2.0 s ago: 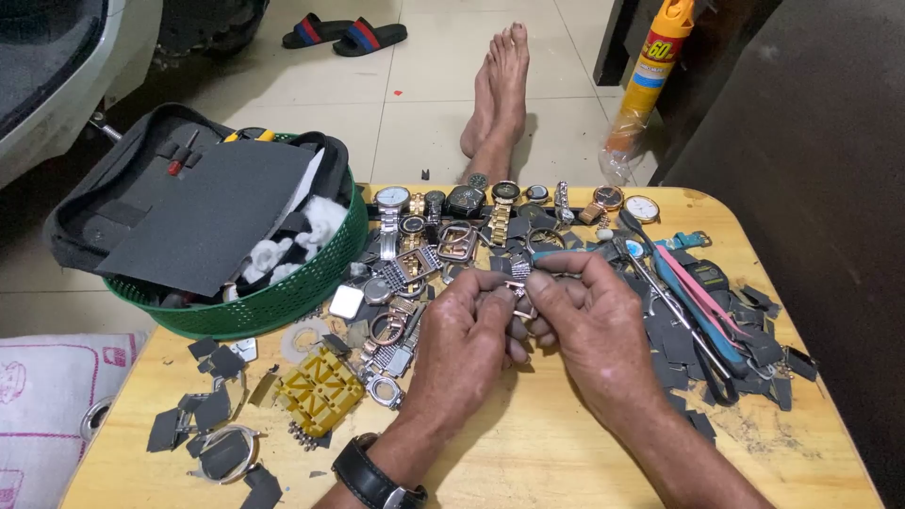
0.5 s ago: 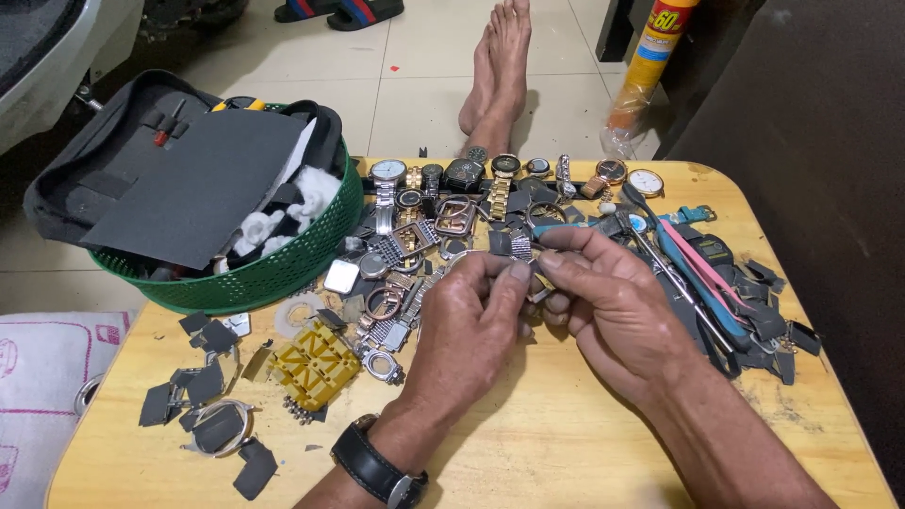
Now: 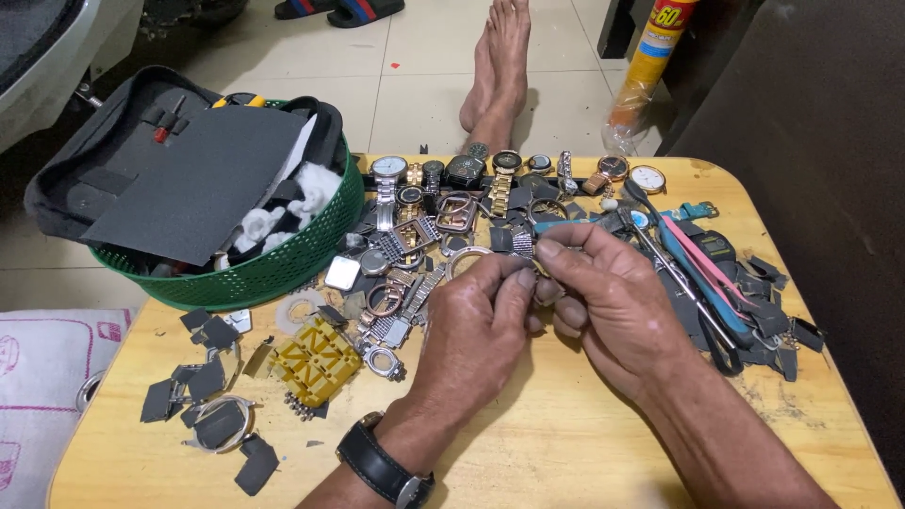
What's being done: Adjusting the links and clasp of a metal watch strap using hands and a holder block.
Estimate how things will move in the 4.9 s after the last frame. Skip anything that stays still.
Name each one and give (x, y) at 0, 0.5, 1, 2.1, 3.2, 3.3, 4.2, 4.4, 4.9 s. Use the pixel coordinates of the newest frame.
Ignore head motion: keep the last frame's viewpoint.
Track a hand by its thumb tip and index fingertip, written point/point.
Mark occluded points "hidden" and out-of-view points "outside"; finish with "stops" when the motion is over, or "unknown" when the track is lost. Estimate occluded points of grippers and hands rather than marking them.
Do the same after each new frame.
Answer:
square rose-gold watch case: (539, 286) (536, 287) (527, 285) (538, 293) (514, 291) (509, 290) (485, 312) stops
yellow watch strap holder block: (315, 363) (315, 363) (315, 363) (315, 363) (315, 363) (315, 363) (315, 363) (335, 325) (322, 308)
left hand: (532, 285)/(542, 279) (523, 284)/(520, 253) (515, 277)/(506, 236) (501, 269)/(512, 262) (484, 275)/(494, 262) (479, 275)/(490, 270) (341, 369)/(327, 291) (363, 338)/(345, 250) (261, 307)/(244, 303)
right hand: (552, 249)/(544, 239) (548, 255)/(542, 242) (548, 264)/(548, 237) (539, 260)/(539, 250) (515, 253)/(514, 245) (512, 256)/(513, 246) (504, 273)/(501, 255) (500, 275)/(498, 258) (499, 278)/(495, 265)

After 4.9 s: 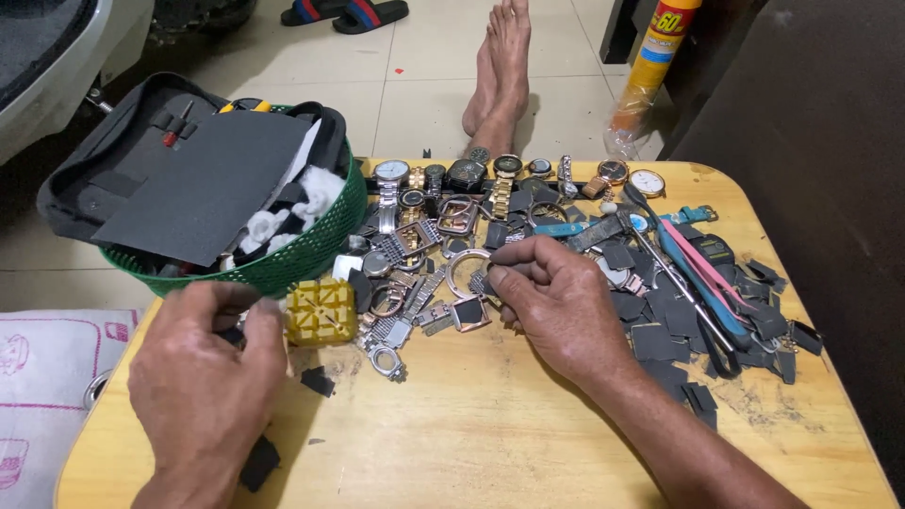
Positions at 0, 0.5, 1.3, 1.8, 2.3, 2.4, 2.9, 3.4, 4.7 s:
yellow watch strap holder block: (320, 312) (340, 318) (340, 318) (345, 313) (355, 303) stops
round rose-gold watch case: (224, 427) (224, 427) (224, 427) (282, 337) (296, 339) (292, 332) (280, 322) (344, 282) (488, 284)
left hand: (261, 312)/(245, 308) (200, 277)/(260, 289) (136, 276)/(263, 270) (336, 319)/(283, 309) (320, 360)/(302, 342) (316, 351)/(304, 334) (278, 320)/(280, 301) (320, 298)/(357, 255) (478, 270)/(489, 287)
right hand: (495, 282)/(492, 270) (496, 283)/(493, 271) (319, 464)/(287, 468) (396, 361)/(360, 353) (414, 335)/(388, 334) (416, 332)/(392, 330) (416, 334)/(392, 333) (435, 296)/(432, 263) (514, 275)/(505, 250)

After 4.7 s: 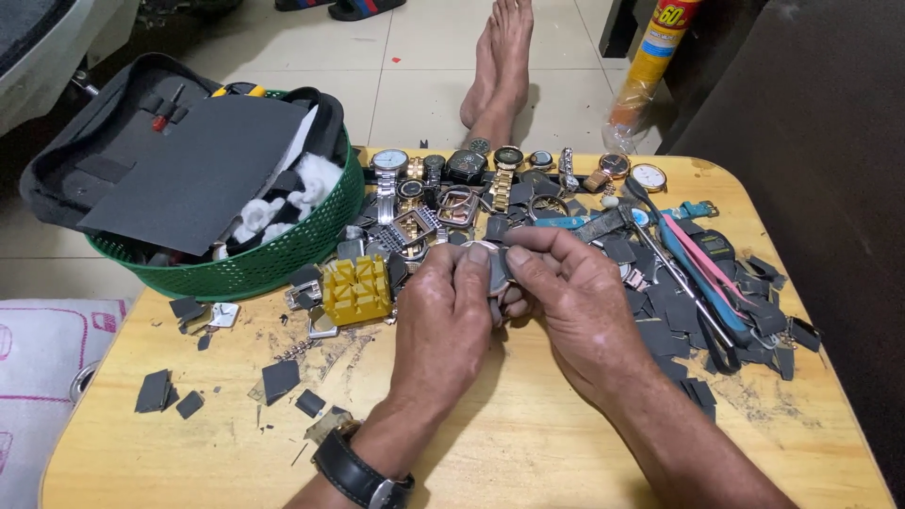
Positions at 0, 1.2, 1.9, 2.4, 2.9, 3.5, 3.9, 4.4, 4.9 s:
left hand: (481, 257)/(491, 275) (496, 267)/(510, 279) (476, 258)/(493, 269) (464, 247)/(486, 245) (481, 257)/(498, 248) (471, 253)/(484, 235) (474, 253)/(489, 233) (485, 254)/(506, 239) (474, 251)/(495, 242)

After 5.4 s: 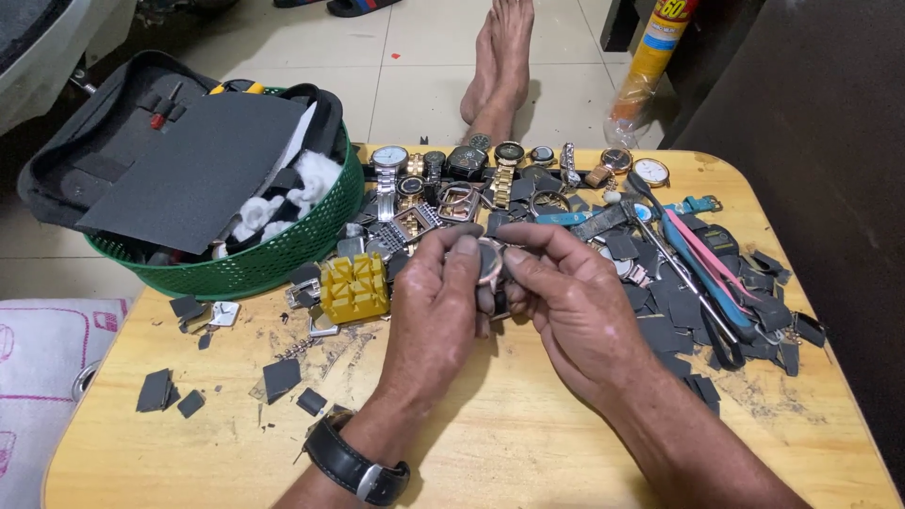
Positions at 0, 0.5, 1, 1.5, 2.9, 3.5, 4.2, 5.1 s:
round rose-gold watch case: (485, 262) (488, 270) (483, 267) (492, 269) (496, 270) (493, 274) (508, 272) (495, 269)
left hand: (470, 249)/(486, 232) (469, 238)/(486, 245) (472, 240)/(486, 239) (479, 241)/(493, 246) (483, 245)/(493, 259) (478, 243)/(495, 253) (495, 249)/(511, 260) (481, 249)/(492, 259)
right hand: (513, 262)/(499, 234) (510, 261)/(502, 230) (500, 275)/(492, 236) (507, 266)/(497, 238) (512, 265)/(503, 243) (514, 270)/(494, 240) (530, 242)/(512, 237) (505, 276)/(507, 236)

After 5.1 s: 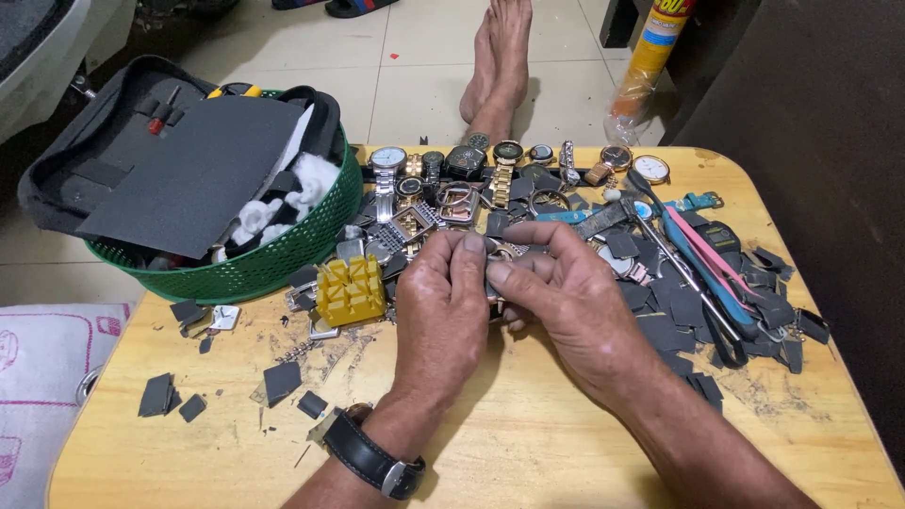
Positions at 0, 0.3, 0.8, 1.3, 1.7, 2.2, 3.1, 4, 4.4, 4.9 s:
round rose-gold watch case: (493, 269) (493, 267) (502, 271) (499, 270) (499, 270) (517, 282) (500, 268) (499, 259) (515, 272) (499, 261)
left hand: (479, 249)/(491, 259) (477, 244)/(492, 257) (487, 252)/(502, 251) (485, 250)/(500, 250) (482, 249)/(491, 243) (502, 257)/(509, 240) (489, 251)/(493, 255) (483, 243)/(498, 240) (500, 253)/(514, 262) (482, 246)/(498, 247)
right hand: (503, 276)/(505, 236) (502, 279)/(506, 233) (519, 251)/(514, 231) (518, 259)/(512, 233) (518, 264)/(510, 232) (528, 246)/(516, 239) (517, 256)/(516, 235) (527, 242)/(505, 225) (536, 236)/(506, 228) (526, 249)/(515, 224)

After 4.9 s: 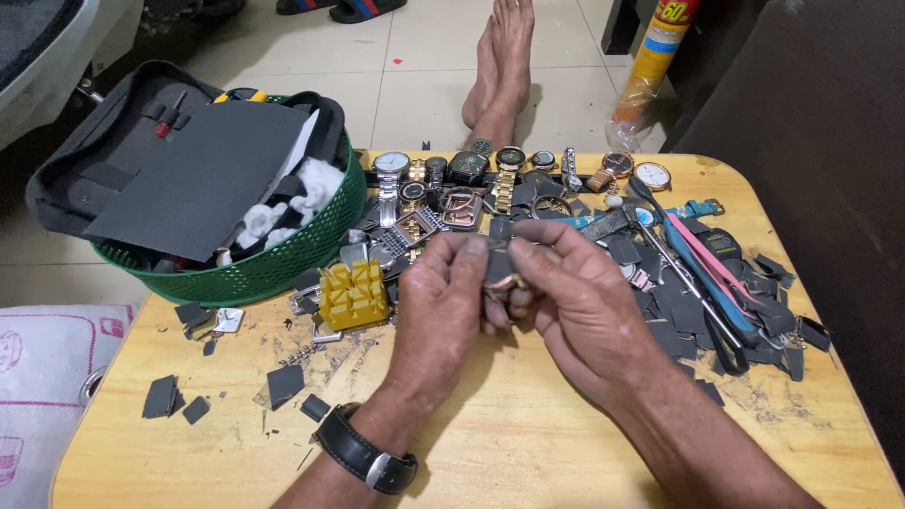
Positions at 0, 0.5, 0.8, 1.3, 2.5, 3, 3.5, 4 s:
round rose-gold watch case: (499, 266) (506, 264) (507, 269) (512, 270) (517, 274) (516, 280) (500, 272) (506, 263)
left hand: (482, 251)/(498, 253) (492, 248)/(510, 255) (495, 255)/(507, 251) (498, 254)/(506, 245) (504, 257)/(521, 262) (503, 256)/(514, 261) (483, 253)/(494, 250) (487, 250)/(500, 243)
right hand: (525, 255)/(515, 229) (532, 252)/(519, 220) (532, 246)/(513, 236) (532, 242)/(512, 234) (539, 242)/(525, 237) (540, 248)/(524, 234) (526, 261)/(511, 240) (536, 243)/(518, 229)

